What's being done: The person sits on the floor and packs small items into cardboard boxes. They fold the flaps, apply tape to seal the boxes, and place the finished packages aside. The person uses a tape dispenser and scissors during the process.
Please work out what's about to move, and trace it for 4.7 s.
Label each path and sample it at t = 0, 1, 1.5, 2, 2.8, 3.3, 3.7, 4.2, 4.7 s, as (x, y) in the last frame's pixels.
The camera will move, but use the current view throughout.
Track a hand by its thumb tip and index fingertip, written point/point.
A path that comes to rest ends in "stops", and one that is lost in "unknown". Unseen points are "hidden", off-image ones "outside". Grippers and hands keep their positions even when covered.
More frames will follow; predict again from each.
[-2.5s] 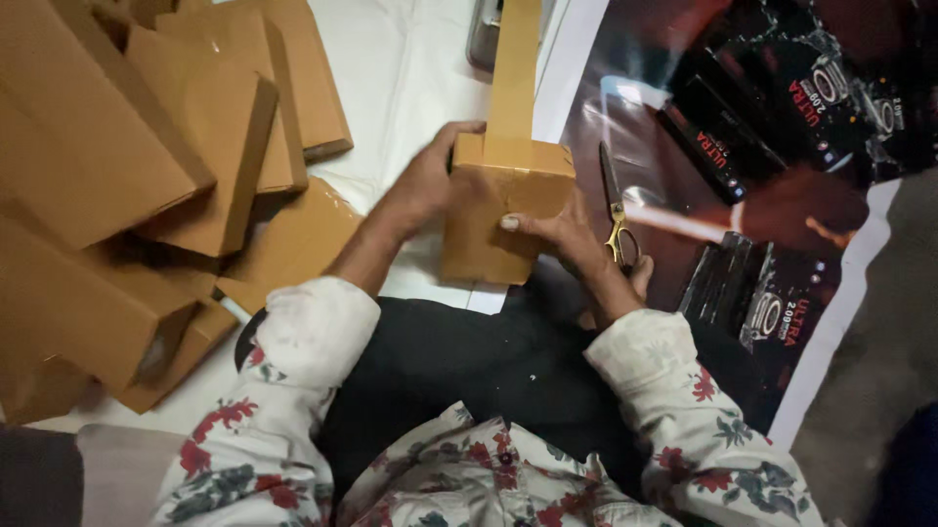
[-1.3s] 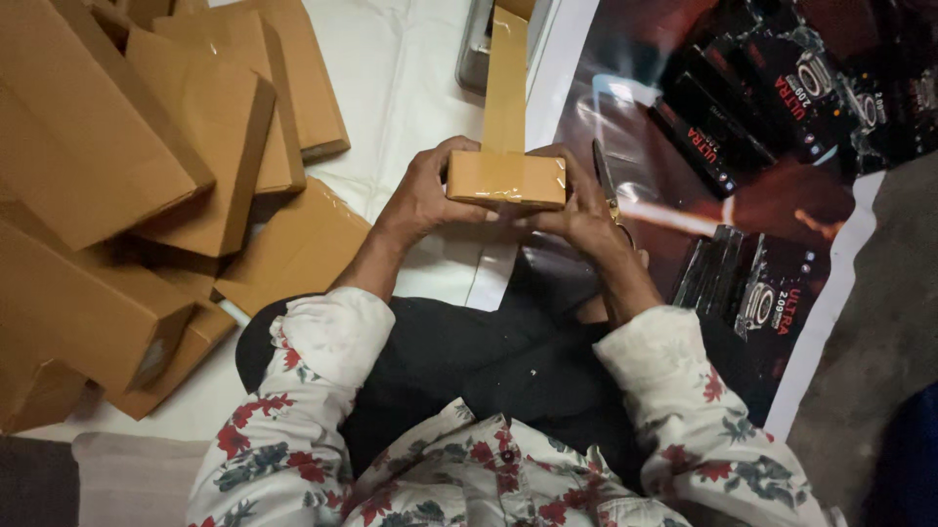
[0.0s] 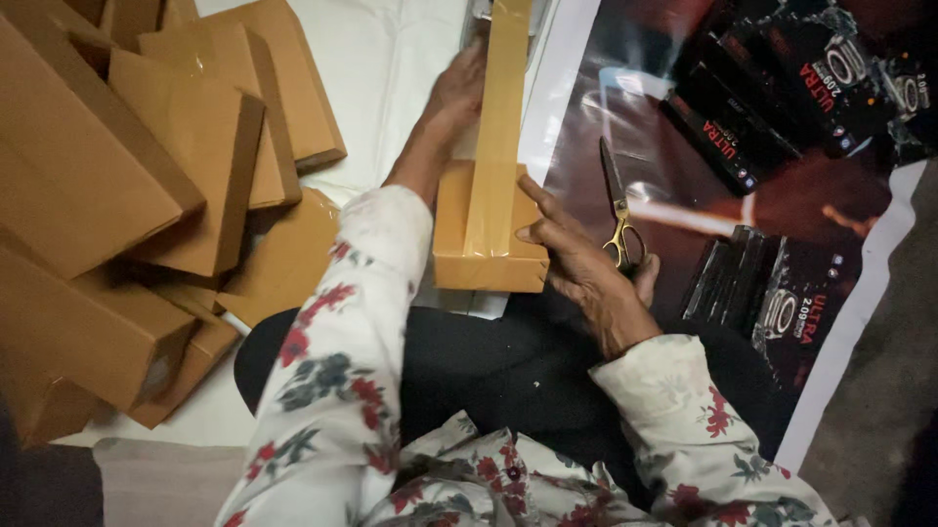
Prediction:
brown taped cardboard box: (491, 230) (486, 187) (479, 195) (484, 196) (487, 193) (490, 193) (488, 187) (490, 191) (488, 195)
strip of brown packing tape: (500, 124) (496, 131) (490, 142) (490, 144) (492, 145) (492, 148) stops
left hand: (487, 77)/(488, 58) (467, 156)/(448, 129) (447, 123)/(444, 115) (448, 123)/(453, 108) (448, 120)/(456, 106) (451, 123)/(455, 105) stops
right hand: (525, 237)/(516, 183) (524, 171)/(533, 134) (518, 178)/(529, 135) (522, 183)/(535, 139) (525, 180)/(539, 137) (528, 179)/(544, 136) (462, 285)/(553, 183) (465, 204)/(569, 136) (473, 126)/(531, 92)

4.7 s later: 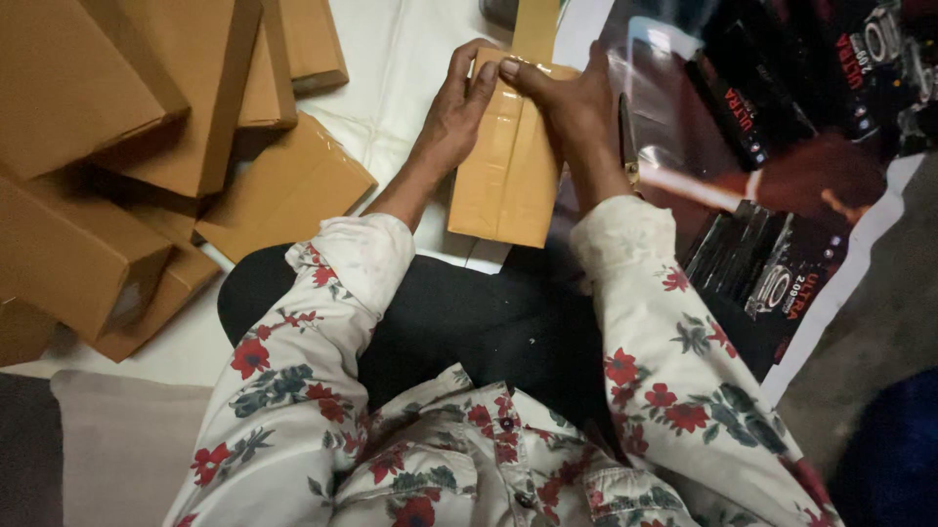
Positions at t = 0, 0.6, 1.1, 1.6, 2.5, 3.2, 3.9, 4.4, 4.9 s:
right hand: (508, 69)/(571, 40) (555, 84)/(562, 88) (520, 200)/(544, 185) (541, 73)/(537, 78) (521, 54)/(528, 58) (506, 184)/(518, 159) (494, 241)/(572, 148) (495, 230)/(572, 146) (497, 170)/(564, 130)

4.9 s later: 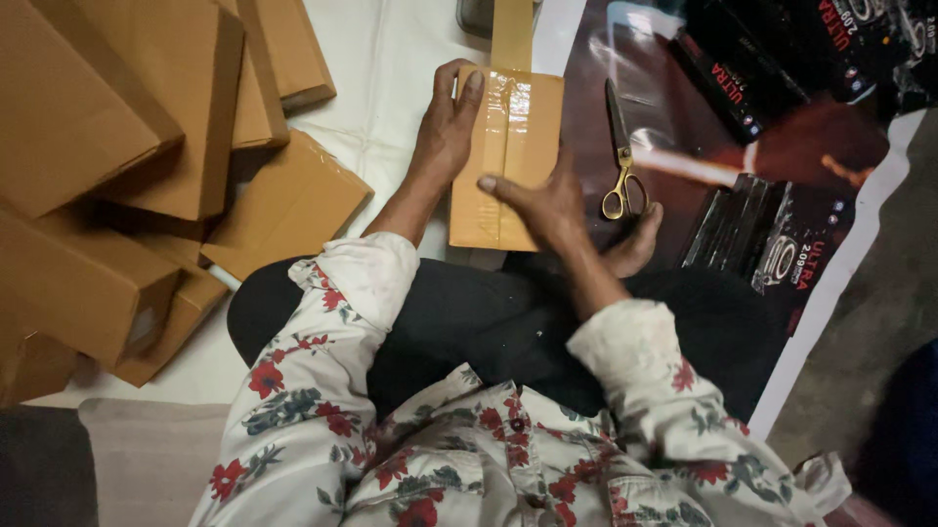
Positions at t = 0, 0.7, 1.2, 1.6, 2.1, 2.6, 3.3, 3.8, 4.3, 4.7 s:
brown taped cardboard box: (507, 158) (491, 169) (492, 172) (493, 165) (479, 191) (478, 194) (467, 213) (474, 212) (497, 360) (474, 384)
strip of brown packing tape: (506, 111) (498, 110) (501, 92) (499, 87) (489, 109) (492, 116) (473, 146) (474, 158) (481, 382) hidden
left hand: (474, 76)/(470, 68) (492, 97)/(474, 88) (531, 13)/(510, 39) (519, 4)/(518, 22) (517, 36)/(516, 47) (526, 44)/(512, 60) (502, 75)/(493, 80) (507, 107)/(501, 112) (501, 357)/(510, 345) (466, 491)/(479, 468)
right hand: (485, 182)/(549, 136) (478, 176)/(494, 157) (479, 179)/(500, 160) (478, 178)/(513, 154) (465, 200)/(512, 174) (464, 202)/(518, 190) (461, 209)/(501, 205) (469, 256)/(519, 201) (518, 325)/(513, 293) (501, 362)/(507, 358)

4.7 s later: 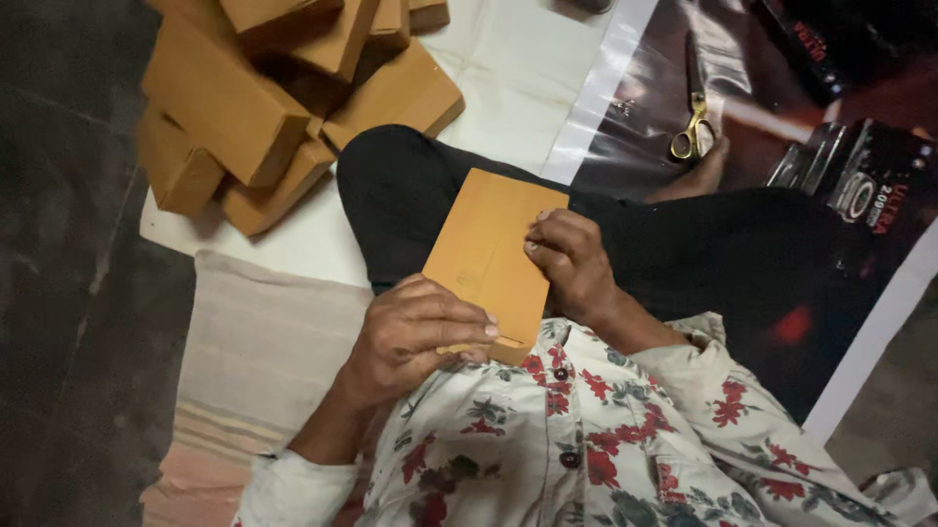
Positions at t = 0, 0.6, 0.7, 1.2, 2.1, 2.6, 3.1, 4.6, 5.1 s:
brown taped cardboard box: (492, 263) (503, 265) (501, 262) (489, 264) (454, 238) (455, 225) (459, 223) (449, 223) (448, 224)
left hand: (474, 350)/(487, 331) (490, 320)/(499, 305) (489, 318)/(497, 301) (452, 284)/(399, 226) (388, 249)/(343, 190) (391, 209)/(339, 184) (354, 189)/(360, 206) (375, 220)/(360, 219) (369, 232)/(367, 233)
right hand: (525, 257)/(530, 246) (525, 266)/(528, 253) (526, 267)/(528, 253) (519, 275)/(517, 263) (514, 202)/(520, 182) (515, 201)/(520, 193) (519, 196)/(520, 197) (501, 193)/(540, 155) (361, 179)/(383, 85)

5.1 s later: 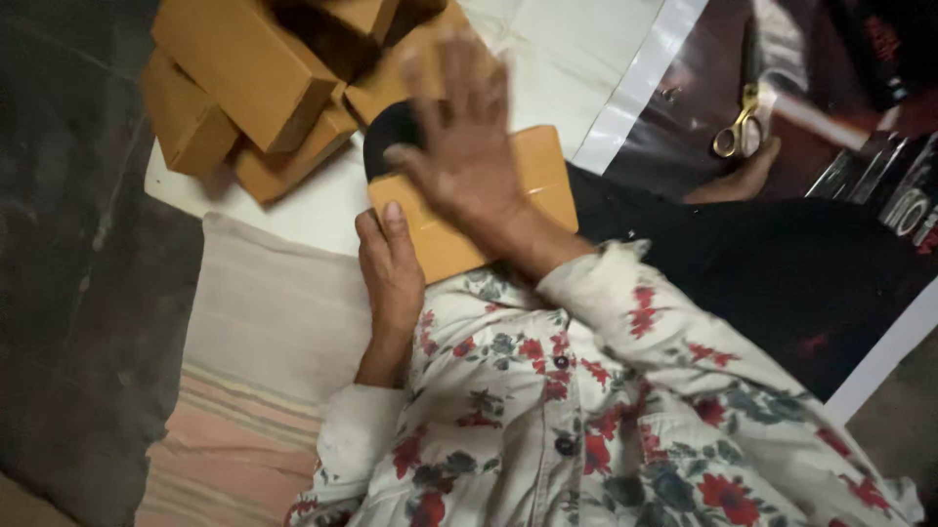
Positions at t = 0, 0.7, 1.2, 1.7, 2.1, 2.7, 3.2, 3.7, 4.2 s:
brown taped cardboard box: (472, 205) (472, 211) (463, 213) (473, 208) (454, 216) (462, 208) (459, 253) (451, 257) (456, 192)
left hand: (390, 208)/(387, 209) (369, 245)/(378, 220) (423, 283)/(396, 240) (427, 279)/(407, 245) (418, 275)/(394, 233) (374, 222)/(394, 226) (278, 265)/(314, 202) (343, 264)/(359, 234) (356, 172)/(365, 166)
right hand: (386, 151)/(417, 52) (363, 203)/(372, 121) (408, 174)/(420, 84) (403, 178)/(425, 100) (445, 110)/(477, 41) (546, 130)/(534, 120) (629, 157)/(520, 171) (544, 159)/(501, 141) (519, 106)/(531, 93)

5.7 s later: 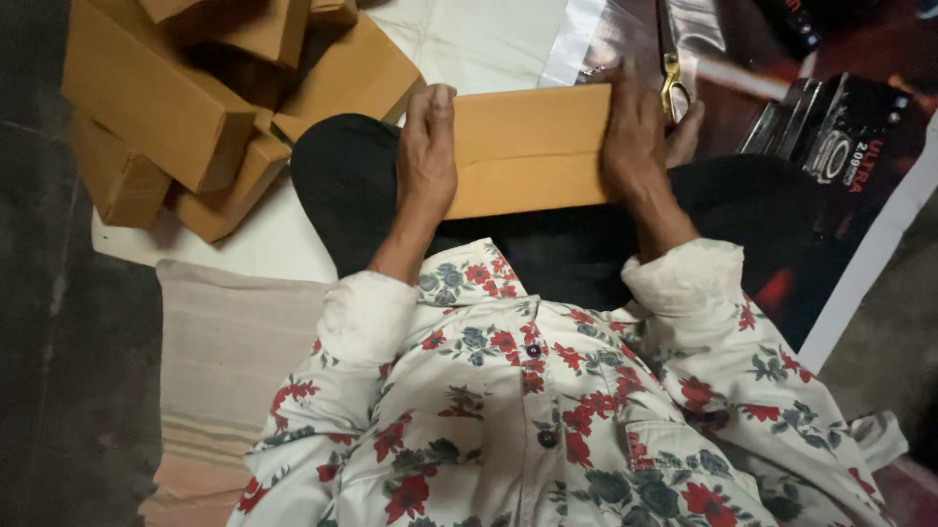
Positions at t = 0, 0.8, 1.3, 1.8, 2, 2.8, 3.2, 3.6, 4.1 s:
brown taped cardboard box: (525, 151) (519, 79) (513, 82) (509, 83) (509, 82) (506, 72) (512, 70) (527, 16) outside
left hand: (441, 94)/(451, 90) outside/(443, 11) outside/(441, 19) outside/(440, 21) outside/(440, 20) outside/(434, 19) (443, 9)/(432, 23) (471, 17)/(467, 28) (483, 36)/(471, 23)
right hand: (630, 81)/(615, 64) (596, 11)/(599, 21) (584, 8)/(620, 25) (584, 7)/(584, 35) (585, 9)/(585, 38) (597, 5)/(587, 38) (603, 9)/(590, 32) (608, 37)/(629, 11) (568, 6)/(535, 11)

